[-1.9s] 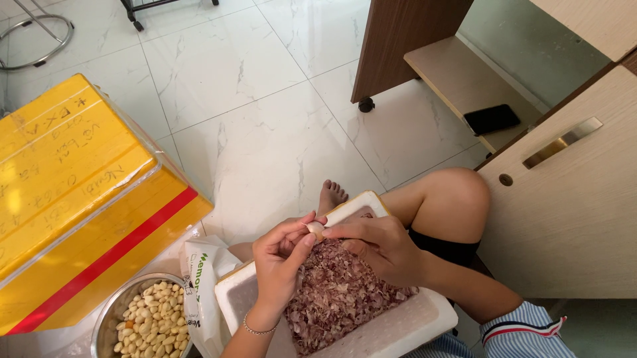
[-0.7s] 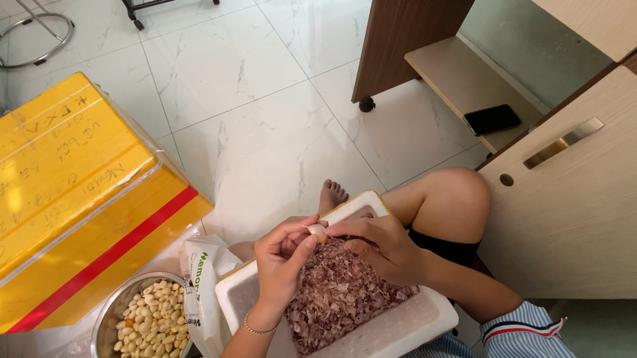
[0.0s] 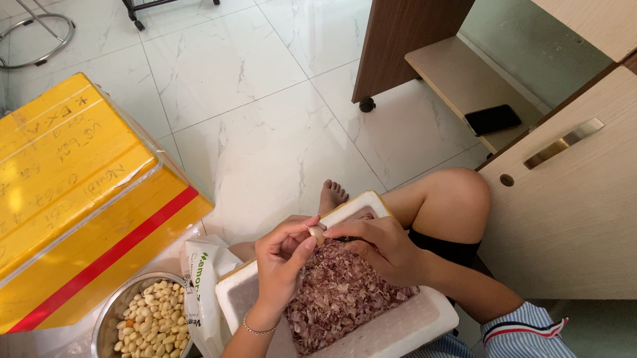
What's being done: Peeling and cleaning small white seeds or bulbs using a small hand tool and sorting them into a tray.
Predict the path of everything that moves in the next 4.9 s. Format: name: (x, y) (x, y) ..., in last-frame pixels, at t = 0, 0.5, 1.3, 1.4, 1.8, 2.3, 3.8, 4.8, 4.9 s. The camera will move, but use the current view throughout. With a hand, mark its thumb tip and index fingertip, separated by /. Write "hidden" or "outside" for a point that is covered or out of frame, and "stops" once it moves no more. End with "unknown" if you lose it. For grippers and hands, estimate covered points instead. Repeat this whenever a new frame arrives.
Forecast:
white garlic clove: (317, 235) (317, 236) (318, 236) (317, 236) (318, 237) (318, 239) (321, 241) (326, 246) (326, 246)
small peeling knife: (340, 239) (341, 239) (341, 235) (342, 234) (340, 241) (343, 241) (347, 233) (353, 227) (353, 227)
left hand: (314, 237)/(317, 222) (314, 238)/(318, 223) (314, 238)/(320, 224) (312, 238)/(318, 225) (312, 239)/(318, 221) (314, 240)/(322, 224) (317, 242)/(313, 220) (323, 247)/(319, 224) (323, 247)/(320, 224)
right hand: (350, 242)/(330, 234) (349, 242)/(330, 234) (352, 242)/(332, 224) (350, 242)/(334, 219) (349, 249)/(330, 235) (350, 245)/(331, 237) (355, 239)/(337, 227) (357, 234)/(342, 220) (357, 233)/(342, 222)

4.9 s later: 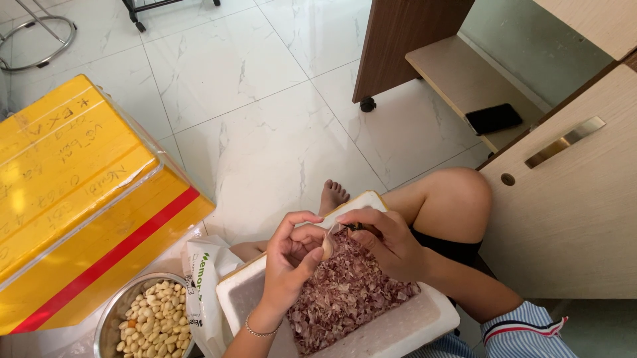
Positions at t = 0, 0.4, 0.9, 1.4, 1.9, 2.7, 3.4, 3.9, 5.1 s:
white garlic clove: (326, 246) (327, 247) (290, 221) (295, 219) (295, 215) (316, 233) stops
small peeling knife: (353, 227) (358, 220) (332, 255) (330, 249) (329, 244) (339, 235) stops
left hand: (323, 247)/(321, 224) (324, 247)/(321, 226) (284, 224)/(278, 210) (288, 221)/(282, 208) (289, 218)/(293, 199) (315, 238)/(315, 227) (316, 237)/(315, 222) stops
right hand: (357, 233)/(342, 222) (362, 228)/(348, 215) (339, 258)/(321, 254) (353, 263)/(323, 246) (326, 251)/(323, 240) (352, 244)/(335, 223) (354, 244)/(333, 226) (356, 240)/(334, 229) (350, 243)/(333, 226)

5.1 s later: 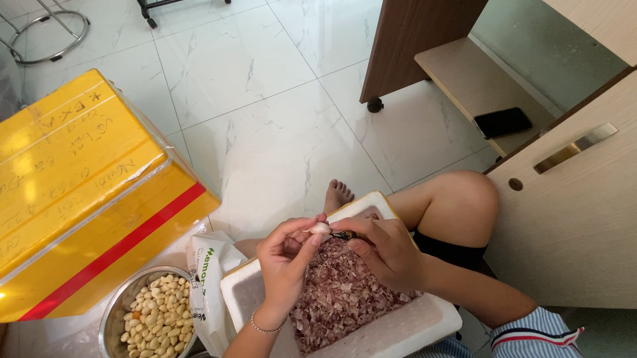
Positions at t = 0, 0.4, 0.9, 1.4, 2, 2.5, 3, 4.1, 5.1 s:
white garlic clove: (320, 229) (323, 230) (318, 240) (334, 232) (347, 231) (342, 239) (343, 247) (349, 239) (365, 233)
small peeling knife: (342, 235) (344, 234) (340, 243) (354, 233) (359, 232) (356, 239) (358, 242) (368, 236) (383, 231)
left hand: (320, 237)/(316, 222) (323, 237)/(320, 224) (327, 246)/(317, 230) (340, 238)/(333, 223) (335, 235)/(336, 227) (329, 245)/(335, 227) (332, 253)/(336, 225) (340, 245)/(336, 242) (353, 273)/(355, 277)
right hand: (354, 244)/(337, 226) (358, 242)/(338, 227) (355, 250)/(333, 236) (347, 241)/(344, 224) (350, 238)/(343, 227) (347, 247)/(336, 236) (344, 250)/(338, 252) (353, 244)/(340, 233) (369, 238)/(352, 230)

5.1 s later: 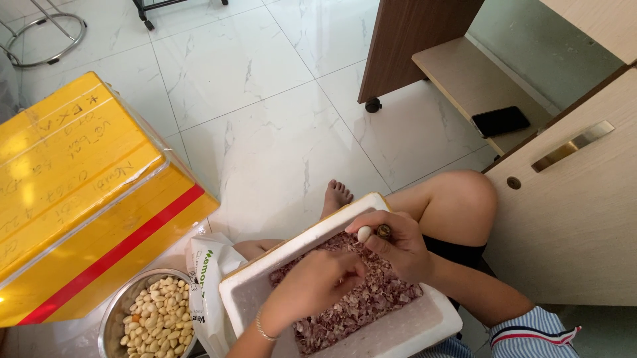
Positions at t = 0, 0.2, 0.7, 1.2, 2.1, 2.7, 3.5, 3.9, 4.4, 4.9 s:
white garlic clove: (364, 234) (357, 236) (353, 236) (351, 237) (351, 252) (342, 237) (324, 239) stops
small peeling knife: (382, 232) (382, 235) (378, 237) (375, 239) (370, 248) (367, 239) (348, 241) stops
left hand: (353, 274)/(354, 277) (318, 281)/(339, 285) (352, 267)/(359, 263) (344, 251)/(345, 224) (352, 262)/(357, 240) (341, 244)/(345, 227) (321, 243)/(323, 226) (326, 244)/(324, 231) stops
right hand: (368, 238)/(351, 231) (358, 241)/(350, 229) (357, 242)/(346, 230) (354, 244)/(347, 237) (357, 261)/(361, 260) (349, 249)/(355, 251) (360, 248)/(343, 233) (360, 248)/(341, 235) (361, 246)/(338, 235) (359, 240)/(337, 236)

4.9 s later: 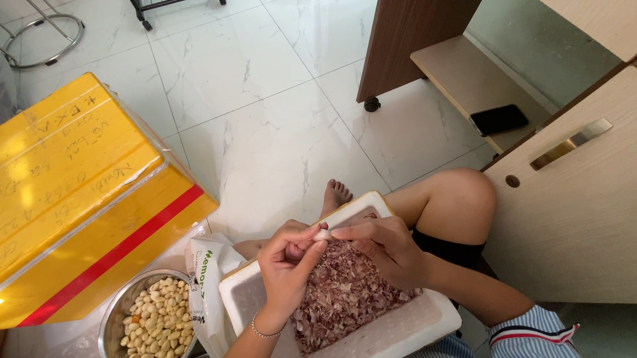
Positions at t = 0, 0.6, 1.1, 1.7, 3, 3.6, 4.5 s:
white garlic clove: (322, 235) (324, 237) (325, 241) (323, 244) stops
left hand: (323, 243)/(318, 231) (326, 242)/(323, 229) (331, 249)/(322, 232) (329, 253)/(320, 235) (337, 260)/(324, 237) stops
right hand: (357, 240)/(336, 235) (359, 241)/(339, 231) (360, 244)/(335, 233) (360, 244)/(336, 235) (360, 252)/(336, 240) (358, 253)/(336, 247) (357, 244)/(333, 242)

